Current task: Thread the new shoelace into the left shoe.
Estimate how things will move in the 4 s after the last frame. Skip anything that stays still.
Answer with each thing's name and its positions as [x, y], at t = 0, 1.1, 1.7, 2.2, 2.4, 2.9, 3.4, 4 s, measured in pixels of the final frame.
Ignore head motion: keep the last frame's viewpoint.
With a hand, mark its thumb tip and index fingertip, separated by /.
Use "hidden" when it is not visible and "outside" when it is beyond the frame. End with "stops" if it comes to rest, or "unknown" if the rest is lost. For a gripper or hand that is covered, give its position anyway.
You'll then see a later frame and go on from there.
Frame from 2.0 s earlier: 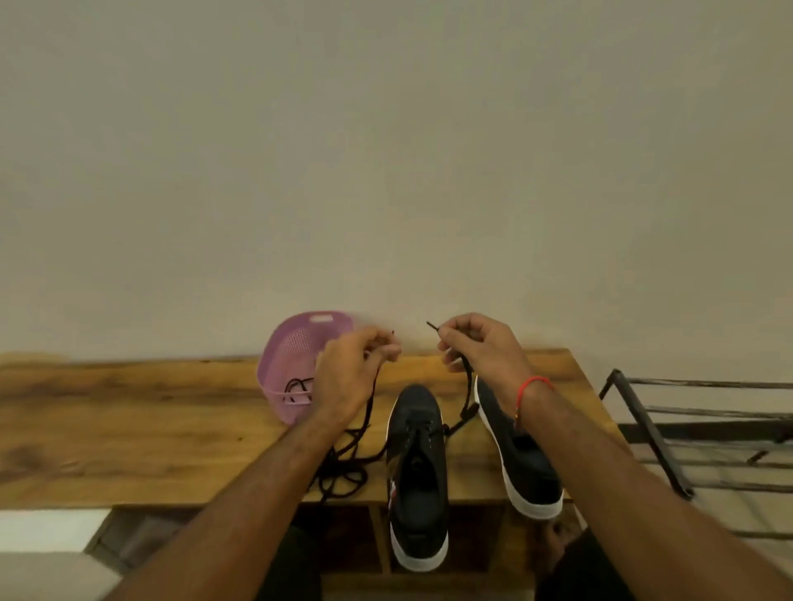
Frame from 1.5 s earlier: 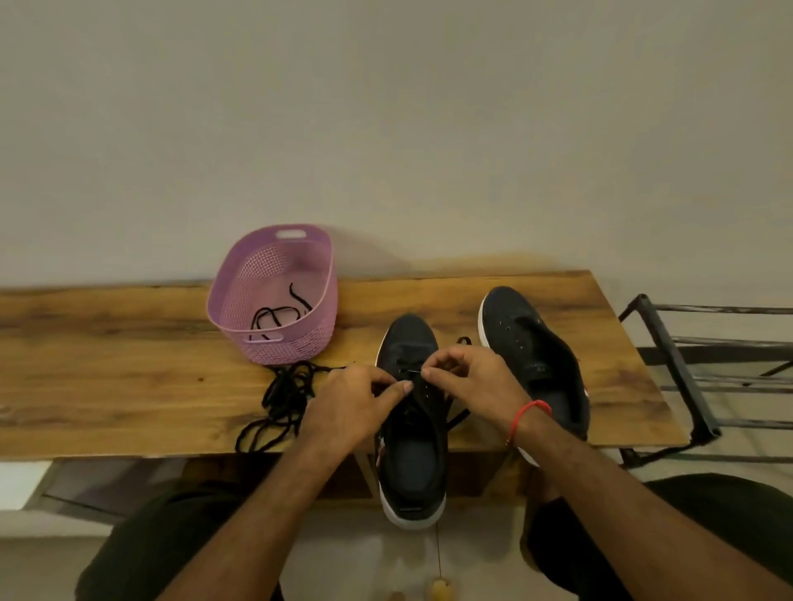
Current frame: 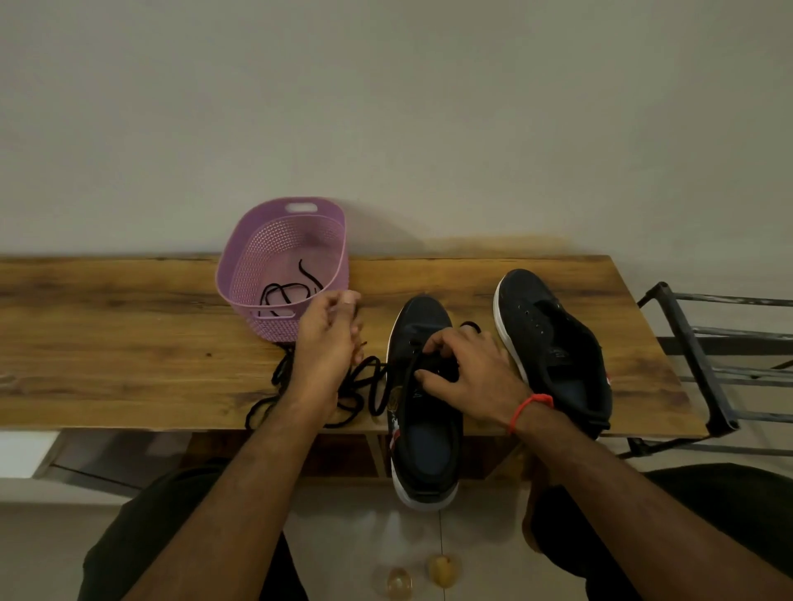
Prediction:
black shoelace: [387, 372] [390, 358] [391, 368] [406, 364] [406, 366] [403, 368] [401, 368] [408, 366]
left hand: [347, 294]/[363, 296] [330, 297]/[347, 317] [374, 426]/[372, 424] [402, 355]/[390, 369] [401, 382]/[399, 386] [386, 379]/[380, 383] [383, 366]/[379, 379] [396, 371]/[392, 373]
right hand: [416, 372]/[424, 348] [421, 380]/[429, 336] [420, 379]/[431, 335] [422, 377]/[431, 335] [421, 379]/[431, 332] [420, 380]/[432, 327] [419, 385]/[432, 332] [417, 384]/[430, 337]

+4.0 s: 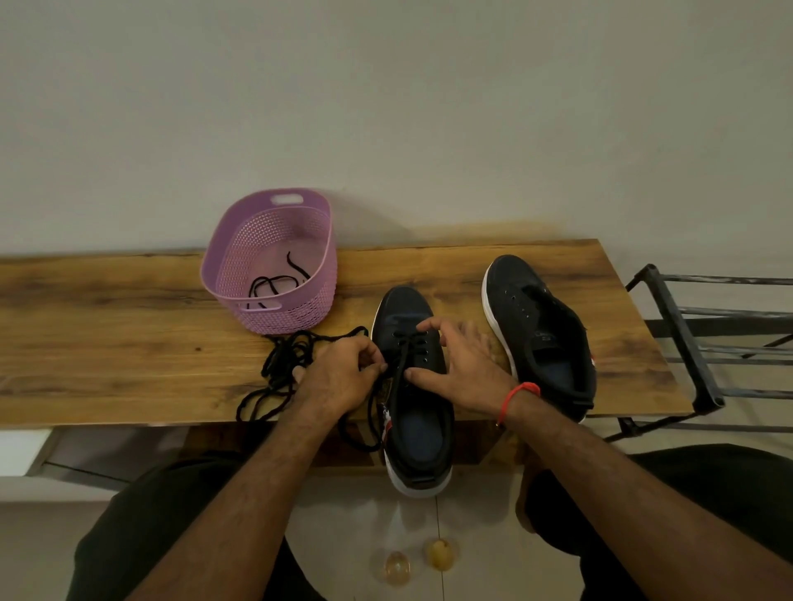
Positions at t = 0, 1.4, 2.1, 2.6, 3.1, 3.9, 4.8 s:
black shoelace: [396, 353] [406, 349] [425, 352] [424, 348] [426, 347] [424, 343] [412, 344]
left hand: [384, 358]/[381, 360] [393, 334]/[403, 335] [421, 342]/[427, 348] [420, 344]/[423, 350] [425, 346]/[423, 354] [432, 356]/[426, 348] [416, 370]/[385, 315]
right hand: [405, 370]/[418, 324] [406, 372]/[424, 325] [403, 372]/[420, 327] [404, 373]/[415, 329] [440, 346]/[439, 359] [438, 350]/[436, 354] [435, 357]/[436, 356]

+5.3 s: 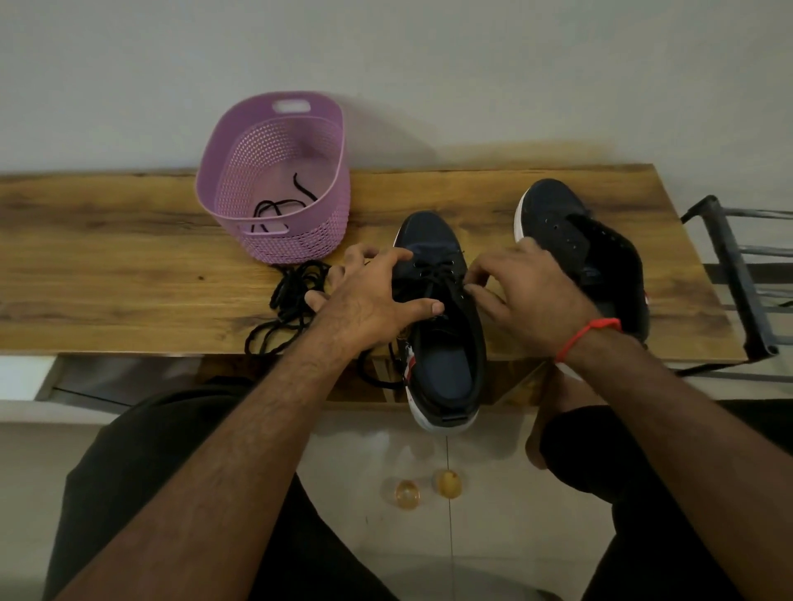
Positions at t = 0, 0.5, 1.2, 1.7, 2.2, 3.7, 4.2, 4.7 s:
black shoelace: [437, 275] [437, 274] [437, 273] [433, 270] [437, 273] [587, 401] [587, 346] [614, 338]
black sneaker with white sole: [439, 322] [437, 321] [444, 319] [455, 319] stops
left hand: [441, 304]/[409, 248] [440, 303]/[406, 250] [421, 287]/[414, 291] [398, 273]/[402, 284] [378, 225]/[399, 236] unknown
right hand: [467, 281]/[470, 279] [476, 274]/[483, 274] [463, 288]/[458, 278] [481, 284]/[481, 283] [536, 217]/[516, 169] unknown

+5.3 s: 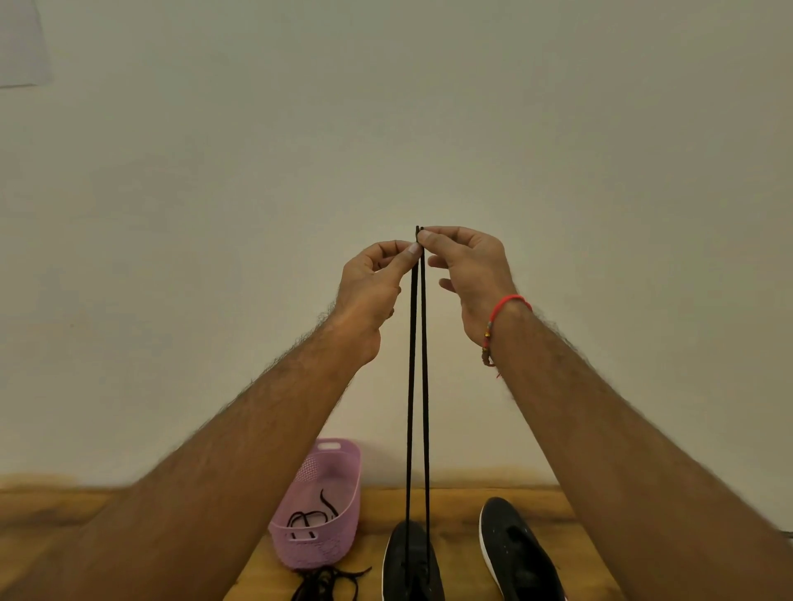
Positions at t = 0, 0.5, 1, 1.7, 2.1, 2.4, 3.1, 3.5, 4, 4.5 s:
black shoelace: [418, 564] [418, 568] [414, 578] [411, 570] [410, 571] [410, 572] [405, 575] [388, 588] [385, 572] [397, 583]
left hand: [417, 240]/[414, 247] [413, 262]/[412, 269] [381, 454]/[386, 452] [394, 587]/[391, 595] [413, 583]/[403, 575] [408, 587]/[407, 591] [398, 587]/[401, 589] [357, 532]/[366, 531] [314, 507]/[327, 514] [382, 560]/[385, 553]
right hand: [423, 234]/[420, 234] [427, 251]/[423, 250] [438, 445]/[437, 444] [427, 566]/[424, 565] [420, 571]/[417, 567] [415, 580]/[416, 577] [405, 595]/[408, 583] [408, 599]/[410, 577] [409, 595]/[410, 562] [409, 595]/[411, 563]

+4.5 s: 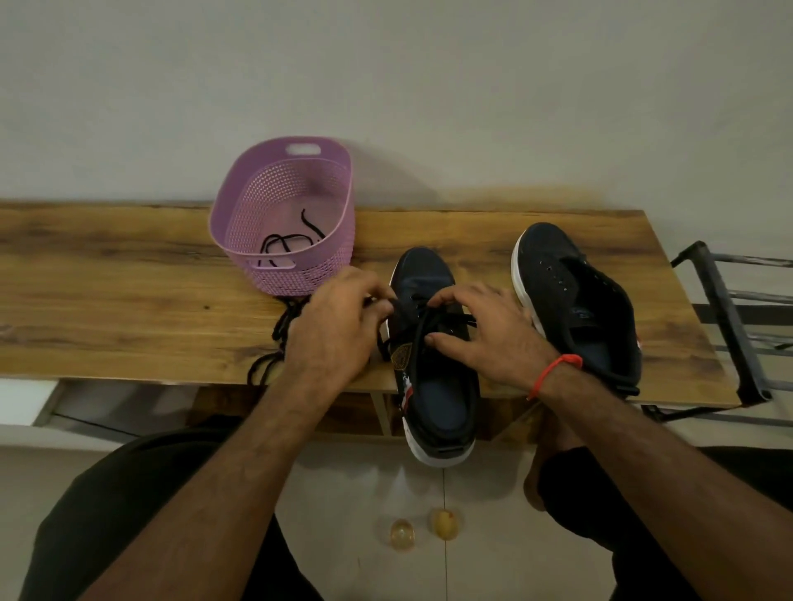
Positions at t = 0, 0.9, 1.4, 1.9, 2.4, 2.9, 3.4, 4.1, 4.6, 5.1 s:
black shoelace: [409, 321] [408, 313] [401, 326] [389, 341] [395, 334] [381, 347] [396, 369] [440, 310] stops
left hand: [388, 296]/[393, 288] [375, 306]/[384, 295] [382, 323]/[379, 275] [359, 226]/[361, 215] [415, 289]/[416, 282] [346, 225]/[355, 223] [424, 305]/[441, 312] [440, 314]/[442, 305] [448, 325]/[445, 320] [448, 319]/[442, 316]
right hand: [426, 334]/[428, 299] [425, 332]/[430, 305] [437, 332]/[445, 318] [437, 332]/[447, 319] [436, 329]/[450, 322] [443, 323]/[452, 327] [444, 322]/[451, 323] [451, 321]/[454, 327] [456, 312]/[454, 324] [454, 321]/[451, 322]

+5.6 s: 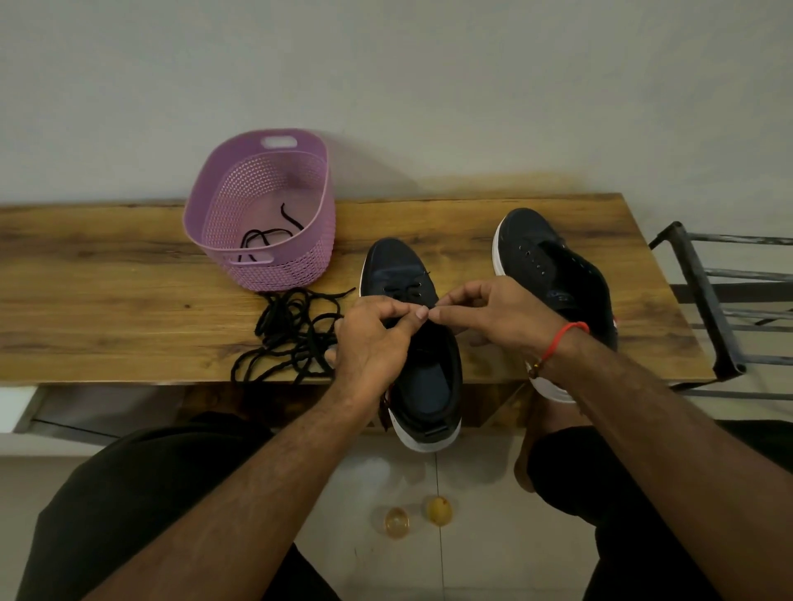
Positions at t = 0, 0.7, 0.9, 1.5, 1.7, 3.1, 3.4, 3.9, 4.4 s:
black shoelace: [419, 297] [431, 300] [438, 304] [421, 303] [418, 303] [409, 302] [410, 300] [410, 302] [417, 311]
left hand: [424, 304]/[426, 306] [436, 312]/[410, 289] [425, 340]/[386, 265] [417, 349]/[374, 267] [412, 350]/[372, 269] [394, 321]/[393, 323] [375, 310]/[377, 323] [373, 317]/[376, 321] [359, 221]/[391, 244]
right hand: [426, 311]/[433, 312] [464, 275]/[455, 280] [526, 223]/[521, 226] [494, 280]/[483, 248] [445, 307]/[441, 306] [440, 316]/[433, 313] [444, 317]/[447, 322] [453, 318]/[449, 320] [468, 192]/[450, 233]

